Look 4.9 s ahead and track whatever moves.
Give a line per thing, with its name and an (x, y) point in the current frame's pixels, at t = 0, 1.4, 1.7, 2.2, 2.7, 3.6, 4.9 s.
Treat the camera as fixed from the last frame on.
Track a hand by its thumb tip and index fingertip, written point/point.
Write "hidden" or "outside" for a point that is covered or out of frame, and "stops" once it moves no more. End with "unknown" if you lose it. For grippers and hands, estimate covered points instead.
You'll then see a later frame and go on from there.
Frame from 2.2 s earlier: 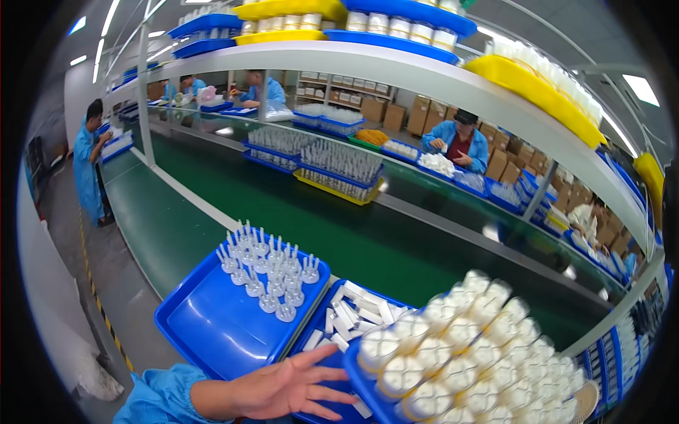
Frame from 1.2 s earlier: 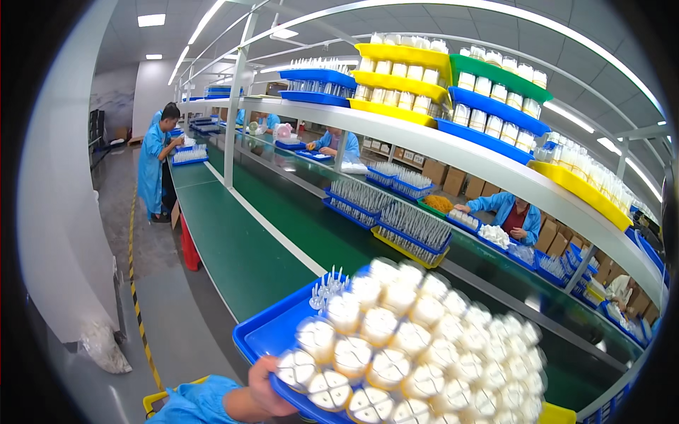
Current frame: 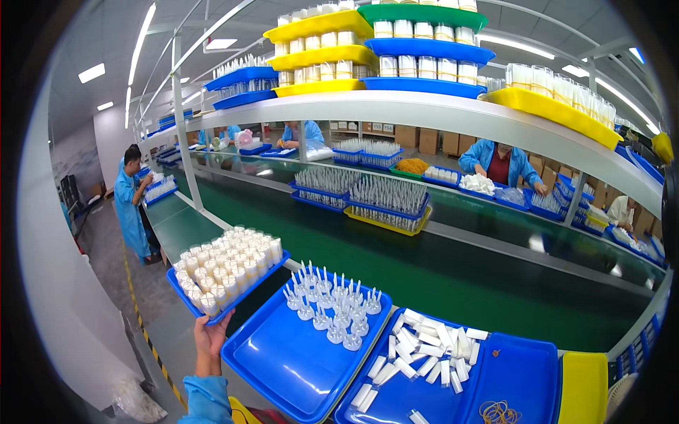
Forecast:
blue tray of white tube bundles: (228, 272) (234, 278) (230, 277) (257, 282) stops
banded bundle of white tubes: hidden outside outside outside outside (576, 359) (575, 356)
left hand: (207, 317)/(212, 297) (206, 311)/(204, 306) (202, 313)/(204, 312) (191, 300)/(188, 293) (294, 364)/(308, 351) (311, 371)/(321, 355) (341, 346)/(352, 340)
right hand: outside outside outside outside outside (578, 356)/(585, 346) outside

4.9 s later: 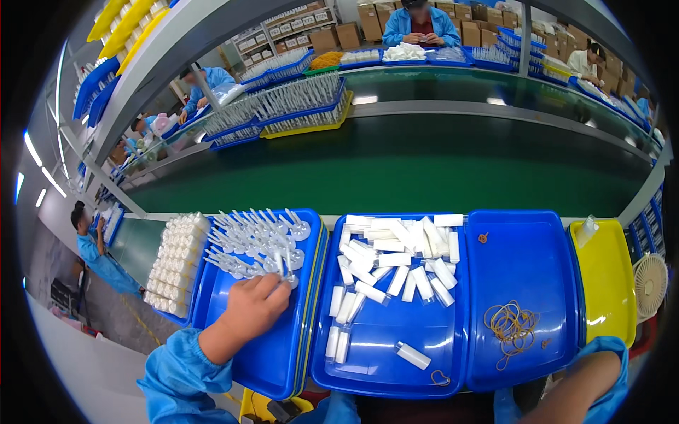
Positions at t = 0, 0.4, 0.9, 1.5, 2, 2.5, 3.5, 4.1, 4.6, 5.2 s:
clear four-pronged base: (287, 279) (268, 341) (349, 376) (418, 398) (418, 400) (406, 421) (368, 395) (393, 395) (398, 398) (363, 386)
white tube with clear casing: (410, 286) (402, 289) (425, 312) (459, 346) (463, 351) (440, 398) (386, 373) (416, 378) (418, 388) (386, 362)
white tube with clear casing: (413, 355) (413, 355) (413, 355) (413, 355) (413, 355) (413, 355) (428, 331) (432, 340) (434, 362) (373, 361)
white tube with clear casing: (398, 281) (398, 281) (398, 281) (398, 281) (398, 281) (398, 281) (398, 281) (398, 281) (398, 281) (392, 298)
left hand: (282, 298)/(287, 288) (268, 352)/(261, 344) (344, 383)/(342, 361) (407, 399)/(407, 394) (405, 398)/(405, 395) (400, 423)/(401, 417) (377, 403)/(372, 392) (394, 398)/(397, 394) (396, 407)/(395, 403) (370, 389)/(359, 379)
right hand: outside (411, 294)/(417, 278) (447, 341)/(427, 319) (461, 333)/(453, 319) (459, 344)/(453, 333) (434, 403)/(435, 390) (426, 333)/(423, 298) (437, 327)/(422, 302) (436, 358)/(429, 325) (399, 316)/(388, 301)

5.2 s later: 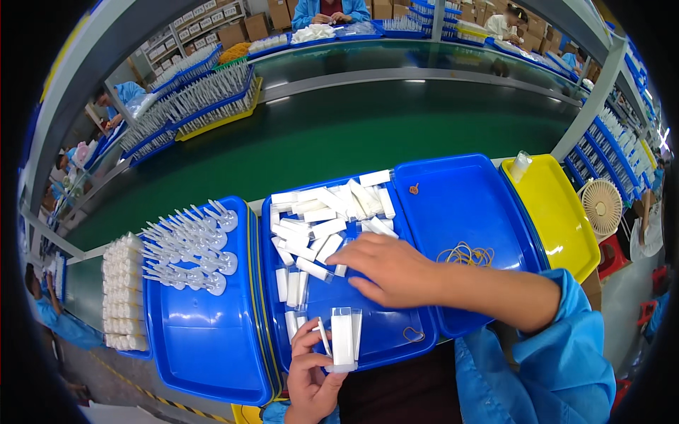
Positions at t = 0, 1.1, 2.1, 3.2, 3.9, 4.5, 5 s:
clear four-pronged base: (341, 367) (368, 372) (373, 393) (358, 372) (373, 380) hidden hidden
white tube with clear casing: (342, 337) (387, 349) hidden hidden hidden hidden hidden
white tube with clear casing: (342, 266) (383, 315) (390, 379) hidden hidden hidden hidden
white tube with clear casing: (384, 248) (384, 248) (384, 248) (348, 290) (369, 318) (399, 354) hidden
left hand: (349, 367)/(333, 360) (366, 372)/(366, 367) (374, 391)/(368, 384) (368, 374)/(358, 366) (381, 386)/(374, 376) (403, 396)/(396, 373) (399, 411)/(402, 346)
right hand: (354, 283)/(338, 270) (396, 316)/(378, 310) (395, 389)/(385, 377) (339, 285)/(321, 261) (371, 311)/(342, 286) (409, 360)/(378, 336) (399, 423)/(365, 392)

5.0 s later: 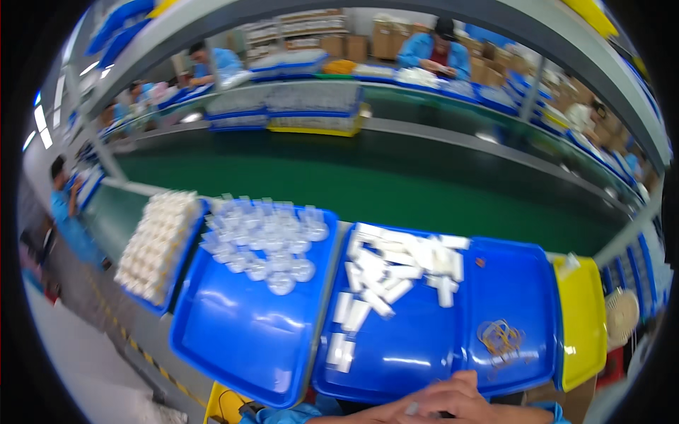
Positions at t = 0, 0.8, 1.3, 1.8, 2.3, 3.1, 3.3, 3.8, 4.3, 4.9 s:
clear four-pronged base: hidden (394, 402) (418, 394) (407, 395) (395, 396) (600, 283) (585, 277) (568, 275) (576, 278) (576, 278)
clear four-pronged base: (280, 282) (280, 282) (280, 282) (280, 282) (280, 282) (280, 282) (280, 282) (277, 276) (259, 330) (368, 413)
tan rubber band: hidden (487, 335) (457, 389) (453, 394) (427, 381) hidden hidden hidden hidden hidden
white tube with clear casing: (346, 356) (346, 356) (346, 356) (346, 356) (346, 356) (346, 356) (346, 356) (346, 356) (346, 356) (414, 345)
left hand: outside/(437, 391) (418, 417)/(413, 404) (441, 406)/(445, 391) (426, 419)/(429, 351) (414, 398)/(352, 336) (290, 392)/(303, 369) (245, 320)/(259, 306) (267, 292)/(274, 278) (253, 341)/(248, 331) (366, 420)/(360, 405)
right hand: outside/(406, 419) (488, 327)/(490, 322) (468, 383)/(469, 380) (535, 350)/(510, 367) (472, 378)/(461, 347) (607, 286)/(616, 277) (591, 267)/(599, 264) (578, 252)/(577, 260) (403, 367)/(384, 360) (430, 354)/(424, 343)

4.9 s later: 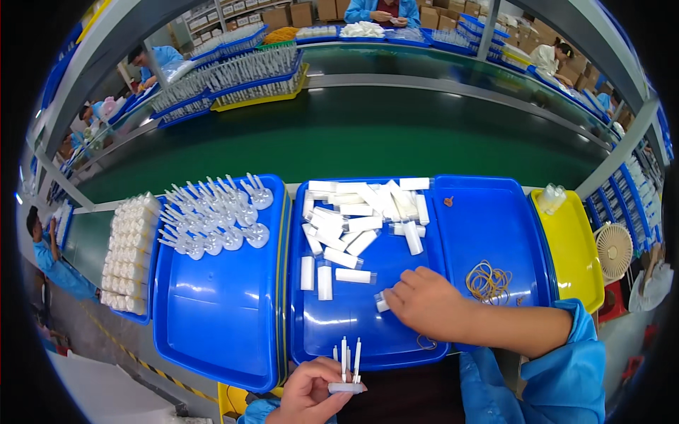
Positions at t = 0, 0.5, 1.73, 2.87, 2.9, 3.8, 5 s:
clear four-pronged base: (346, 385) (377, 386) (373, 401) (387, 376) (387, 376) (389, 387) (369, 386)
white tube with clear casing: (385, 302) (427, 317) (401, 392) (407, 353) (407, 354) (409, 375) hidden
white tube with clear casing: (308, 320) (308, 320) (308, 320) (406, 300) (405, 302) (418, 349) (383, 364)
white tube with clear casing: (354, 276) (354, 276) (354, 276) (354, 276) (354, 276) (354, 276) (398, 302)
left hand: (349, 392)/(336, 377) (372, 389)/(374, 381) (380, 404)/(375, 388) (387, 382)/(391, 374) (387, 381)/(391, 373) (381, 396)/(387, 397) (373, 395)/(370, 383)
right hand: (406, 309)/(397, 298) (429, 328)/(419, 314) (401, 397)/(396, 383) (391, 305)/(393, 268) (390, 305)/(392, 272) (414, 348)/(418, 339) (392, 305)/(378, 287)

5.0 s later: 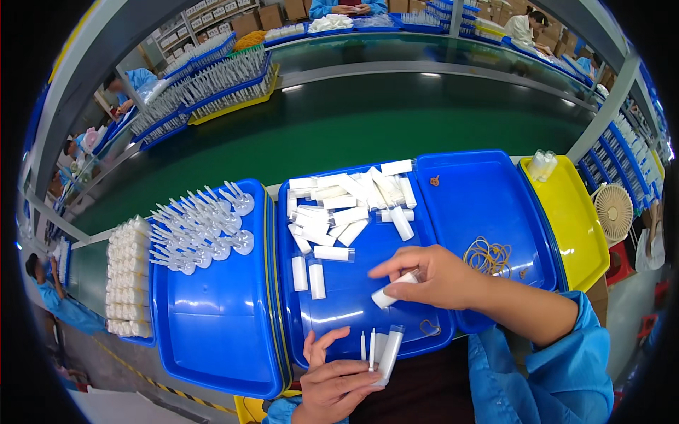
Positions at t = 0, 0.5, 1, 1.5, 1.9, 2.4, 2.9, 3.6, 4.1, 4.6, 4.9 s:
clear four-pronged base: (375, 381) (386, 371) (390, 381) (374, 383) (346, 365) (379, 378) (387, 379) (394, 382) (386, 385) (379, 387) hidden
white tube with clear casing: (389, 355) (403, 350) (411, 358) hidden hidden hidden hidden hidden hidden hidden hidden
white tube with clear casing: (394, 290) (401, 305) (409, 327) (382, 357) (348, 337) (393, 350) (406, 351) (416, 355) hidden hidden hidden
white tube with clear casing: (333, 253) (333, 253) (333, 253) (333, 253) (323, 250) (399, 285) (401, 302) (414, 329) (400, 395) hidden hidden
left hand: (381, 389)/(375, 377) (391, 379)/(388, 371) (391, 387)/(398, 383) (380, 379)/(367, 371) (363, 369)/(342, 360) (395, 388)/(380, 373) (403, 391)/(391, 375) (407, 395)/(397, 379) outside/(408, 362) (413, 405)/(406, 382) (402, 355)/(389, 347)
right hand: (389, 294)/(373, 277) (399, 301)/(382, 268) (407, 326)/(386, 289) (379, 360)/(355, 327) (341, 258)/(332, 247) (399, 291)/(388, 275) (402, 289)/(383, 266) (414, 325)/(393, 297) outside (433, 332)/(431, 313) (423, 323)/(426, 321)

